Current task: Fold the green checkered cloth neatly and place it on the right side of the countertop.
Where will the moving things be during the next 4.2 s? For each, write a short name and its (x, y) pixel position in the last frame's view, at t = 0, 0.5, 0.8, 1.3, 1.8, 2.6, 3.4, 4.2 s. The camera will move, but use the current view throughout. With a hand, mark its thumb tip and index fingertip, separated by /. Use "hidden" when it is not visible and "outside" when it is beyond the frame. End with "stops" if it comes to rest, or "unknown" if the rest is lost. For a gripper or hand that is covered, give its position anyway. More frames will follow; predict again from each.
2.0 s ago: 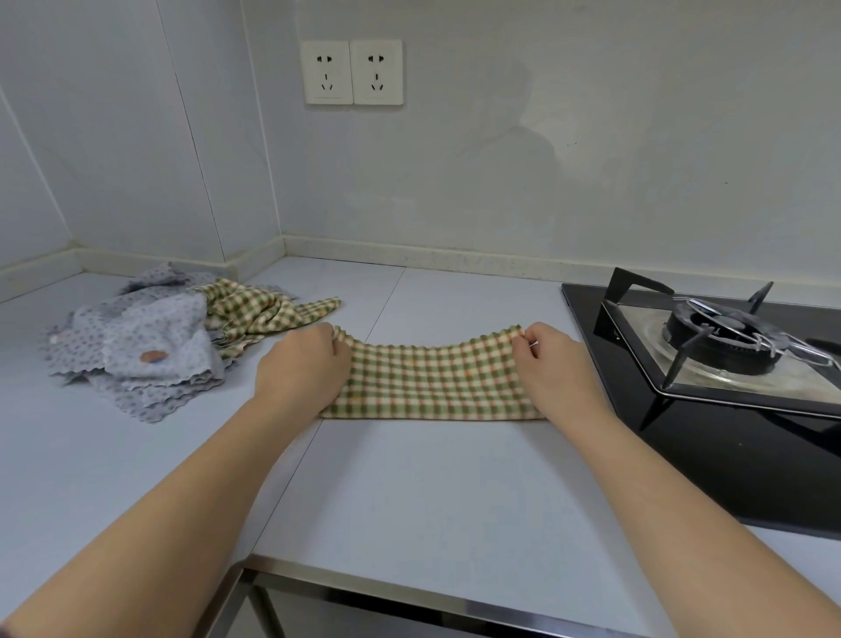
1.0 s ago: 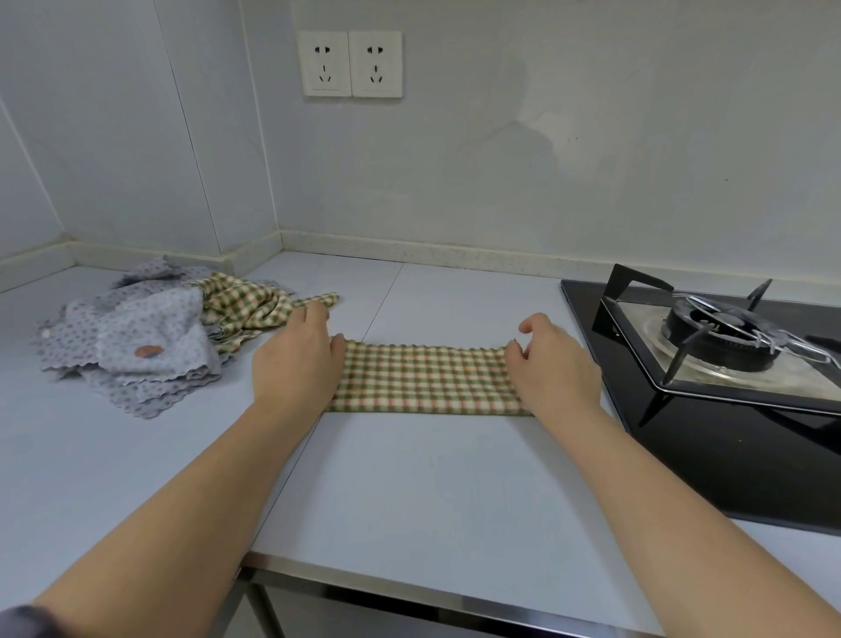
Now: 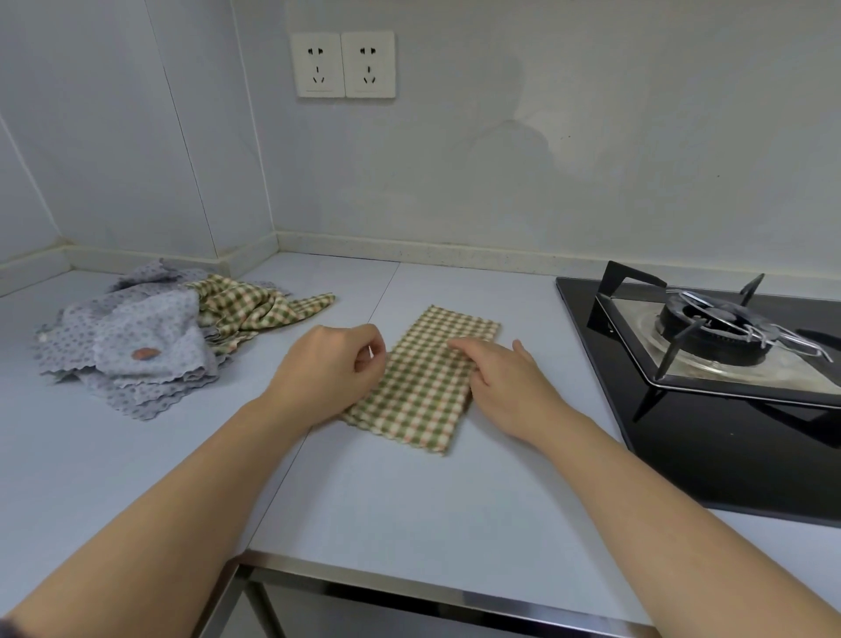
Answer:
green checkered cloth: (426, 376) (432, 363) (431, 361) (431, 360) (436, 373) (453, 375) (434, 361) (446, 348)
left hand: (384, 353)/(381, 357) (404, 356)/(400, 368) (362, 369)/(373, 338) (398, 342)/(389, 363) (405, 344)/(378, 366) (454, 386)/(442, 363) (435, 387)/(434, 353) (405, 336)/(423, 328)
right hand: (481, 368)/(448, 337) (449, 392)/(422, 345) (460, 379)/(423, 360) (469, 334)/(464, 353) (477, 352)/(480, 374) (512, 370)/(484, 337) (465, 367)/(452, 357) (466, 345)/(472, 345)

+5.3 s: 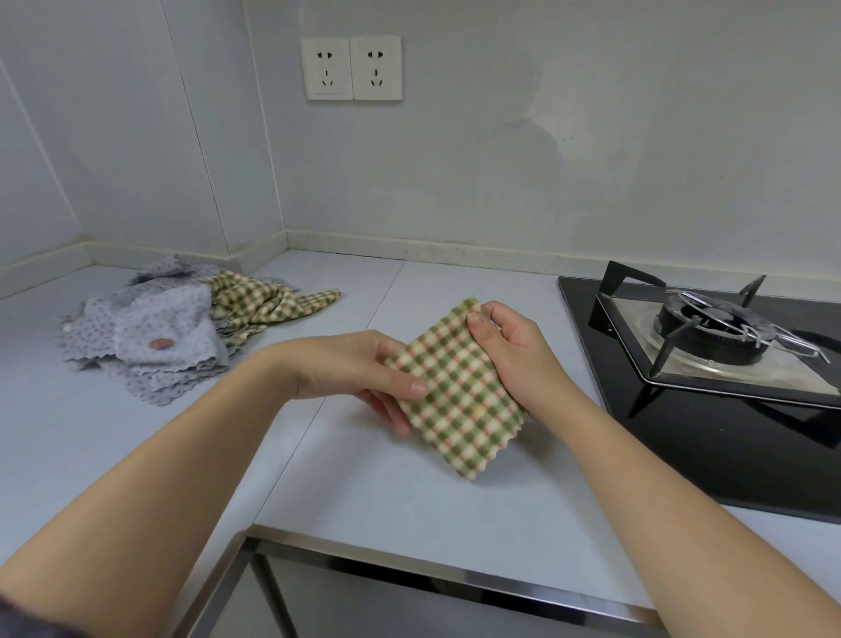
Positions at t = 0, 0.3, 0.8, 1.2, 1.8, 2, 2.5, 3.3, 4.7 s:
green checkered cloth: (457, 387) (455, 375) (451, 367) (438, 363) (441, 358) (437, 360) (494, 248) outside outside
left hand: (428, 395)/(432, 398) (416, 359)/(409, 368) (400, 301)/(414, 329) (382, 302)/(389, 336) (396, 308)/(383, 348) (406, 306)/(407, 337) (459, 192)/(466, 214) outside outside
right hand: (465, 313)/(463, 339) (478, 314)/(474, 336) (500, 305)/(487, 333) (467, 314)/(454, 334) (489, 318)/(485, 347) (477, 324)/(480, 353) (562, 214)/(543, 228) outside outside

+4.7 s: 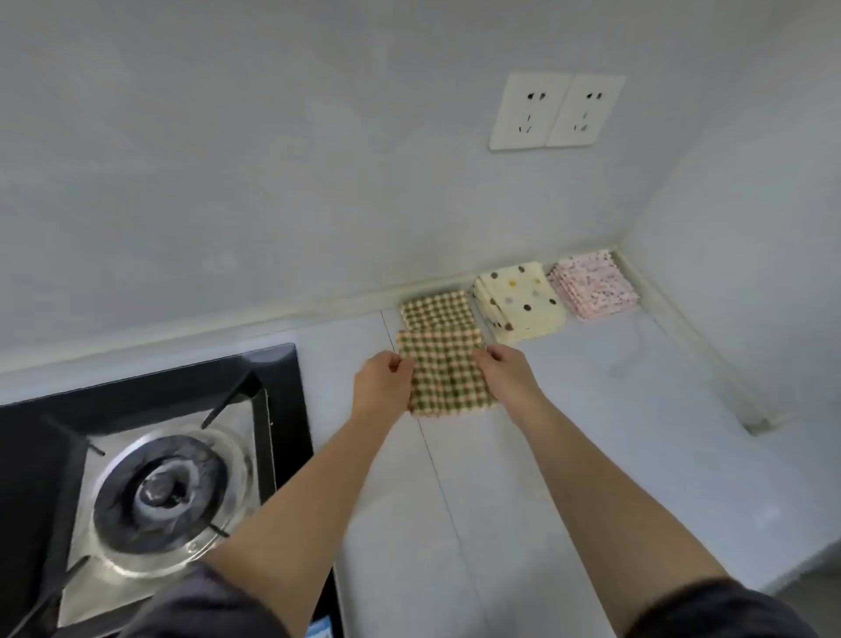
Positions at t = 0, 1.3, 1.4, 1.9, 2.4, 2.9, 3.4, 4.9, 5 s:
green checkered cloth: (444, 370) (439, 322) (438, 321) (443, 321) (443, 321) (443, 321) hidden hidden hidden
left hand: (405, 355)/(410, 371) (430, 330)/(417, 301) (430, 329)/(415, 302) (392, 392)/(371, 354) outside outside unknown
right hand: (475, 349)/(470, 366) (450, 333)/(452, 296) (446, 329)/(454, 295) (449, 364)/(449, 317) outside outside outside outside outside

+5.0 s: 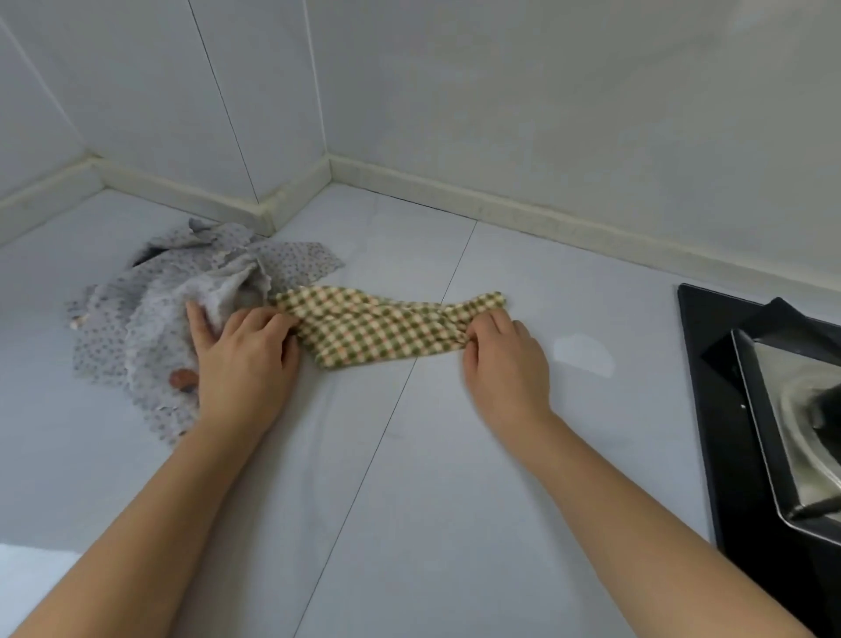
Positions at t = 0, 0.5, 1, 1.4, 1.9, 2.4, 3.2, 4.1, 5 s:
green checkered cloth: (377, 326) (378, 382) (436, 425) (463, 457) (451, 484) (480, 470) (467, 498) (469, 439) (470, 471)
left hand: (286, 336)/(285, 327) (295, 352)/(293, 350) (389, 401)/(393, 361) (372, 400)/(383, 366) (403, 413)/(395, 393) (363, 414)/(408, 388) (448, 485)/(459, 423) (396, 443)/(400, 436) (381, 394)/(366, 404)
right hand: (476, 346)/(476, 342) (472, 402)/(481, 395) (493, 450)/(497, 440) (550, 452)/(553, 447) (519, 454)/(521, 416) (616, 440)/(602, 412) (506, 472)/(518, 433) (589, 460)/(575, 461) (599, 441)/(602, 463)

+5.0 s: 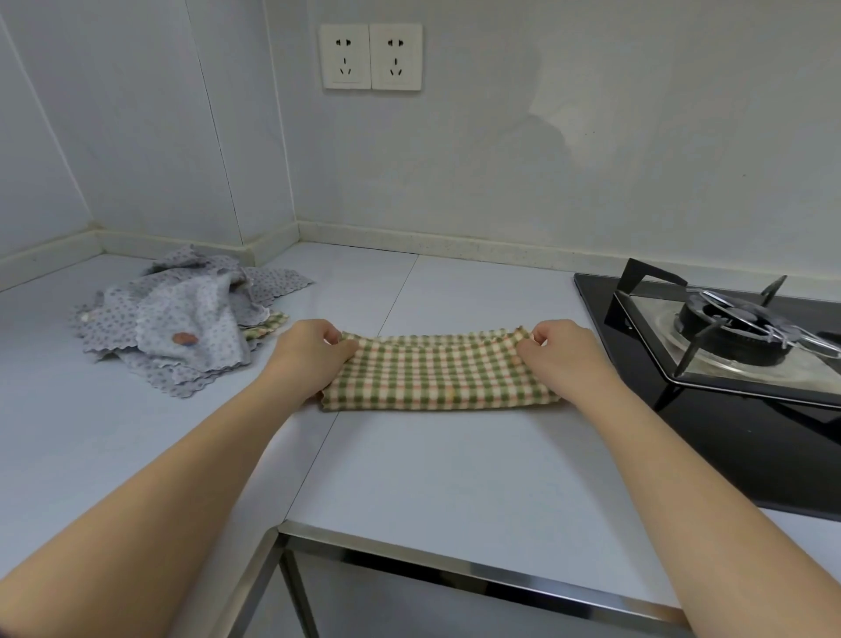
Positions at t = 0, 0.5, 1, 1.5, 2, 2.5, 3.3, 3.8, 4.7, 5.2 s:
green checkered cloth: (434, 374) (435, 366) (428, 365) (429, 368) (452, 372) (454, 363) (445, 372) (435, 364) (441, 381) (454, 371)
left hand: (356, 334)/(344, 347) (331, 325)/(330, 323) (325, 323)/(324, 322) (417, 366)/(411, 341) (398, 350)/(399, 353) (420, 377)/(412, 376) (389, 374)/(417, 359) (398, 323)/(381, 355) (413, 349)/(405, 332) (407, 377)/(432, 371)
right hand: (527, 343)/(534, 358) (521, 327)/(529, 350) (523, 331)/(521, 350) (455, 362)/(461, 332) (483, 348)/(466, 334) (510, 367)/(467, 329) (459, 368)/(429, 354) (479, 347)/(492, 361) (470, 356)/(477, 345) (528, 350)/(499, 330)

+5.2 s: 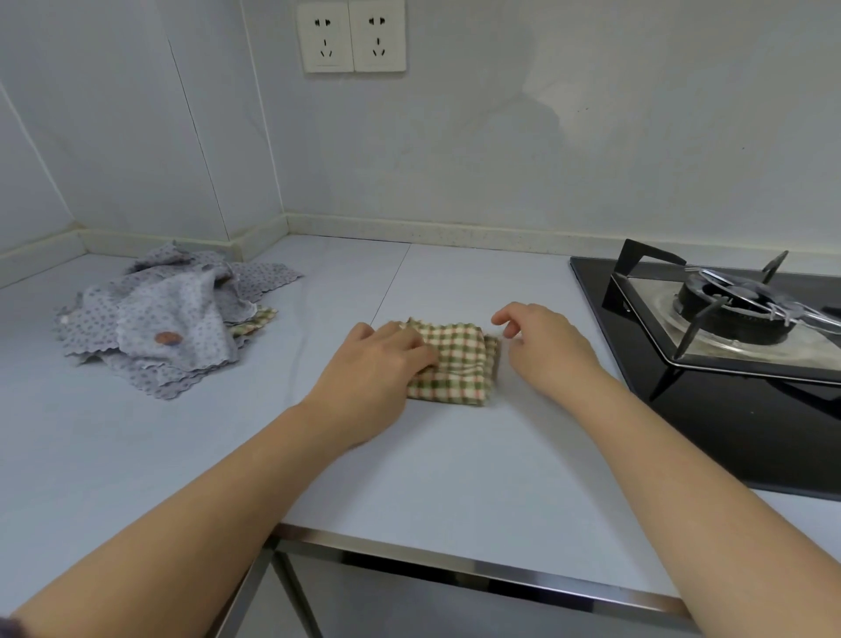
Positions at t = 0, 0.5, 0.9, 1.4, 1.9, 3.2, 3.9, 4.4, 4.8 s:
green checkered cloth: (447, 362) (447, 360) (427, 344) (423, 345) (427, 348) (428, 350) (441, 354) (458, 333) (455, 357)
left hand: (399, 370)/(425, 363) (442, 378)/(432, 365) (402, 376)/(419, 366) (415, 383)/(412, 368) (411, 359)/(413, 349) (422, 393)/(425, 380) (420, 308)/(417, 318) (423, 328)/(400, 337) (415, 356)/(407, 357)
right hand: (523, 337)/(493, 318) (508, 346)/(481, 350) (467, 373)/(440, 349) (445, 368)/(430, 362) (428, 371)/(420, 346) (441, 351)/(437, 361) (439, 314)/(432, 329) (480, 291)/(469, 295) (488, 281)/(474, 289)

